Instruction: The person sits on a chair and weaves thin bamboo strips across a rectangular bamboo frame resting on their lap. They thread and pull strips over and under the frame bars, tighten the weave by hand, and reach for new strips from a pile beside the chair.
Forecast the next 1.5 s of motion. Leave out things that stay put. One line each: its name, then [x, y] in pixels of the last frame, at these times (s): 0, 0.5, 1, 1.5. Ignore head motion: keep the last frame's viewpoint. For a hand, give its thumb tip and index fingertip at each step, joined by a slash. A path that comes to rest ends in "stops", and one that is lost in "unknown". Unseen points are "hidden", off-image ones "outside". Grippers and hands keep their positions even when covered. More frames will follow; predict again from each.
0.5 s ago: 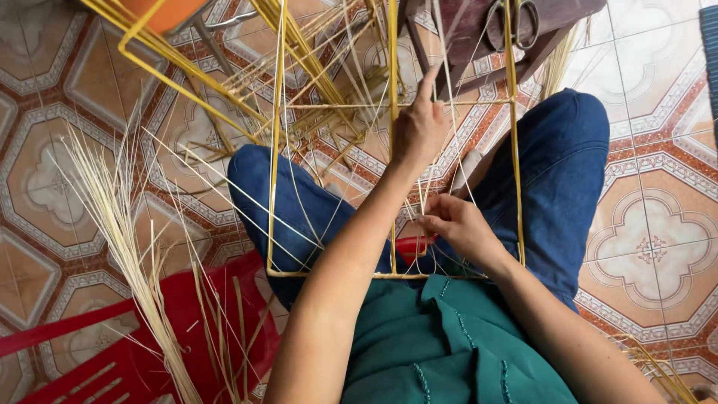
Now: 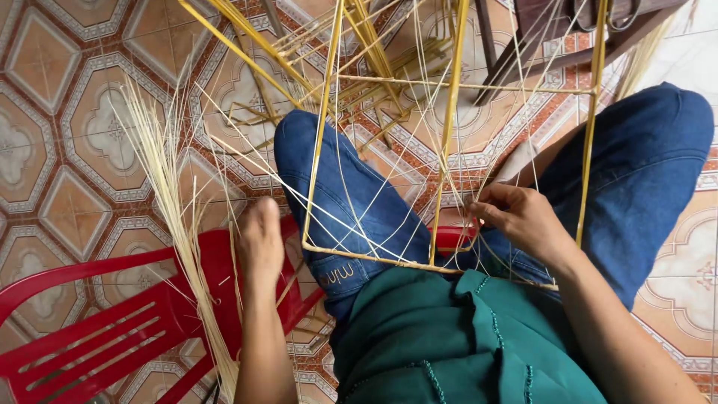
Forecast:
bunch of thin white weaving strips: [432, 208] [357, 231] [409, 158] [446, 155]
left hand: [273, 199]/[264, 191] [346, 201]/[308, 183] [400, 170]/[395, 173] [451, 176]/[441, 164]
right hand: [474, 205]/[474, 209] [468, 183]/[467, 189] [465, 169]/[467, 178] [611, 120]/[595, 108]

